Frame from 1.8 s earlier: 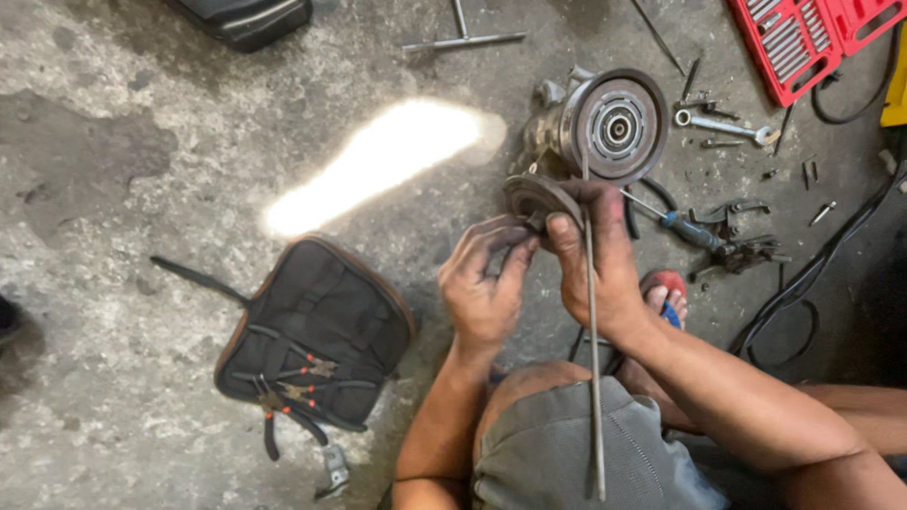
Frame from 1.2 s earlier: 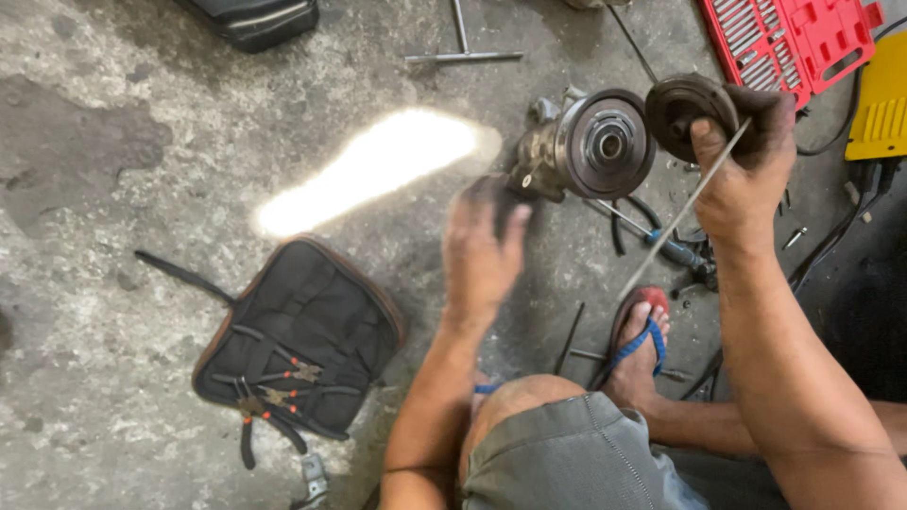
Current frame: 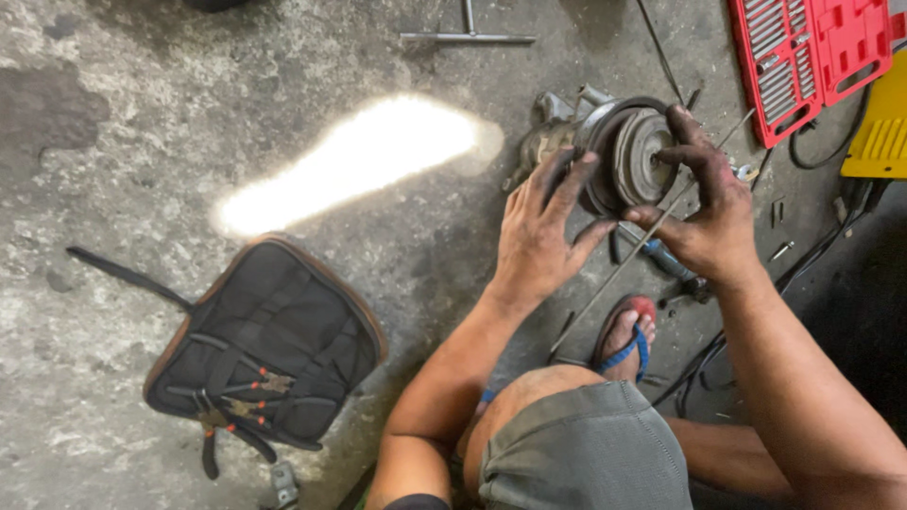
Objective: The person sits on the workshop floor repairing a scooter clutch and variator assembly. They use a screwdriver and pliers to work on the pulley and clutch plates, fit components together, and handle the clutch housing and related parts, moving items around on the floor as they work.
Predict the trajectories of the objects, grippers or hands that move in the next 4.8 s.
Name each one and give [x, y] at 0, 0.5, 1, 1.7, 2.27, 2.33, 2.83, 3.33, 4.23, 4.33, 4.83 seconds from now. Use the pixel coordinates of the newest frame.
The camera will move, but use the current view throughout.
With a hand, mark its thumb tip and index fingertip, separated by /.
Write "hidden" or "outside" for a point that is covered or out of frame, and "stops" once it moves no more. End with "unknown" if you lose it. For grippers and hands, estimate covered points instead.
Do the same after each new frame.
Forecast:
round metal clutch plate: [645, 160] [628, 165] [630, 163] [629, 162] [616, 175] [619, 172] [583, 166] [581, 169] [576, 176] [575, 164] [577, 85]
long thin metal rod: [651, 232] [645, 224] [646, 218] [643, 217] [640, 206] [641, 206] [605, 240] [671, 252] [650, 269] stops
grey metal compressor housing with pulley: [595, 152] [587, 153] [595, 152] [591, 152] [589, 158] [590, 153] [547, 166] [589, 177] [594, 187] [589, 172] [553, 148]
left hand: [611, 228]/[586, 155] [610, 233]/[579, 152] [625, 249]/[582, 132] [643, 214]/[587, 117] [620, 234]/[589, 127] [599, 226]/[593, 113] [579, 225]/[541, 124] [553, 217]/[593, 154] [546, 203]/[584, 154] [545, 200]/[591, 149] [583, 175]/[573, 52]
right hand: [626, 216]/[663, 156] [640, 219]/[638, 124] [634, 212]/[632, 123] [644, 208]/[627, 122] [631, 222]/[618, 136] [628, 221]/[617, 135] [602, 210]/[583, 136] [698, 151]/[706, 129] [536, 236]/[558, 120] [541, 228]/[561, 115] [560, 214]/[599, 92]

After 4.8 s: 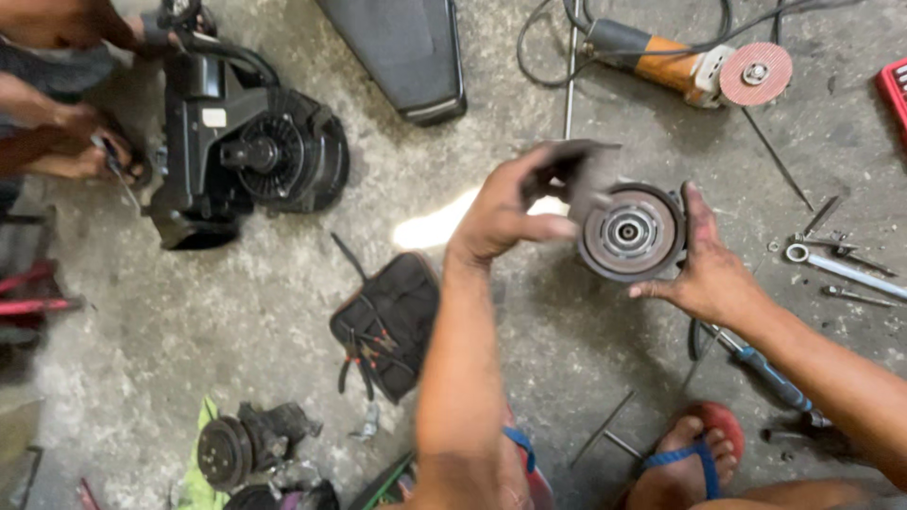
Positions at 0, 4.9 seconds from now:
round metal clutch plate: [571, 174] [548, 250]
dark compressor with black clutch pulley: [252, 443] [221, 432]
left hand: [561, 235]/[585, 154] [228, 419]/[222, 441]

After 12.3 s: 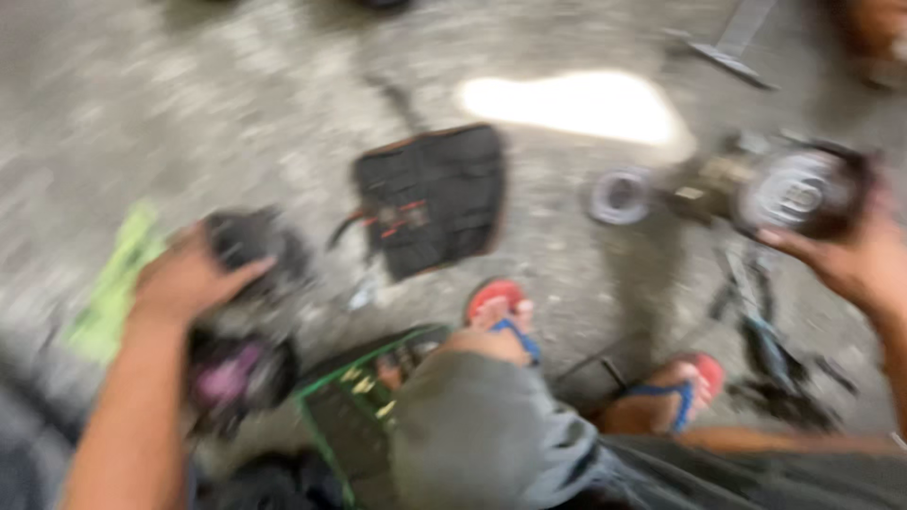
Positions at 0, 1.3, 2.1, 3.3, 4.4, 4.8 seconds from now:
grey metal compressor housing with pulley: [772, 188] [749, 257] [743, 269] stops
dark compressor with black clutch pulley: [252, 255] [236, 264] [540, 133] [562, 111] [566, 117] [566, 120]
left hand: [262, 268]/[203, 231] [241, 269]/[170, 247] [523, 185]/[530, 87] [604, 161]/[524, 71] [613, 170]/[539, 94] [610, 172]/[536, 94]
right hand: [780, 248]/[892, 166] [733, 331]/[789, 266] [735, 342]/[771, 262] [592, 135]/[539, 65] [577, 142]/[542, 72] [568, 146]/[537, 71]

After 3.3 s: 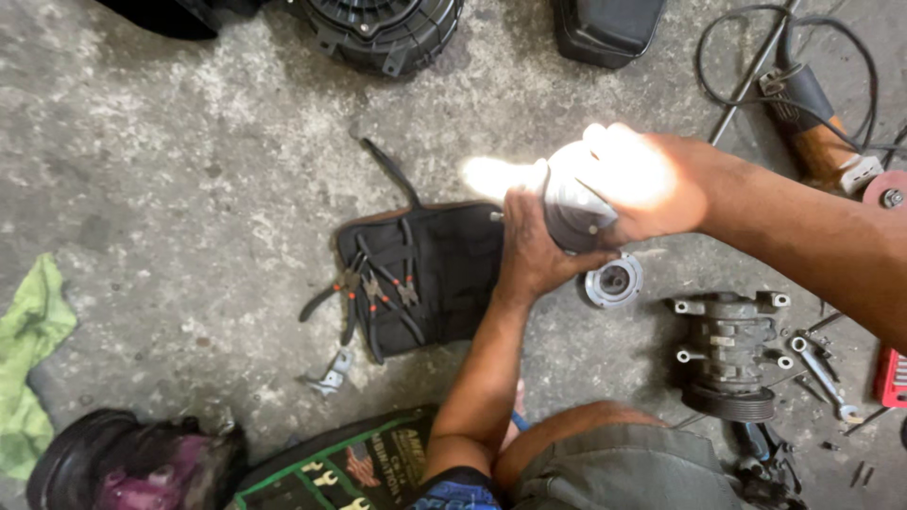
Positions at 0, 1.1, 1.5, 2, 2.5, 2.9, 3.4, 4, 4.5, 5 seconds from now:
dark compressor with black clutch pulley: [578, 210] [580, 214] [579, 217] [579, 203] [548, 216] [529, 204] [562, 199] [585, 197] [580, 201] [580, 214]
long steel bolt: [813, 394] [813, 394] [813, 394] [813, 394] [813, 394] [799, 410] [868, 316] hidden hidden hidden
left hand: [615, 260]/[542, 166] [621, 268]/[551, 187] [617, 269]/[547, 186] [566, 251]/[525, 183] [519, 245]/[551, 134] [505, 236]/[523, 130] [536, 235]/[552, 148] [548, 228]/[577, 144] [549, 231]/[560, 156] [569, 202]/[565, 174]
right hand: [609, 237]/[559, 164] [595, 243]/[559, 170] [586, 245]/[553, 167] [825, 317]/[867, 255] [742, 444]/[763, 435] [771, 406]/[775, 391] [804, 306]/[828, 275] [613, 174]/[619, 143] [608, 189]/[607, 174] [599, 196]/[609, 182]

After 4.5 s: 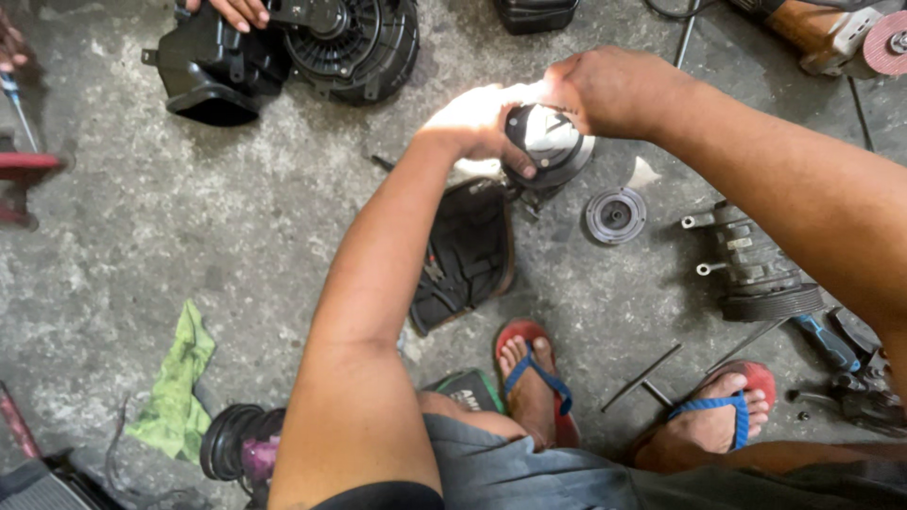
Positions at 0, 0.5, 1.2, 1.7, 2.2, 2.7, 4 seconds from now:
left hand: [526, 180]/[524, 113] [535, 148]/[528, 126] [521, 150]/[519, 126] [503, 184]/[501, 93] [521, 199]/[513, 118] [566, 180]/[529, 134] [574, 166]/[547, 148]
right hand: [562, 124]/[560, 112] [547, 131]/[557, 116] [524, 140]/[550, 114] [530, 120]/[547, 100] [541, 121]/[556, 115] [543, 130]/[553, 122] [560, 134]/[578, 118]

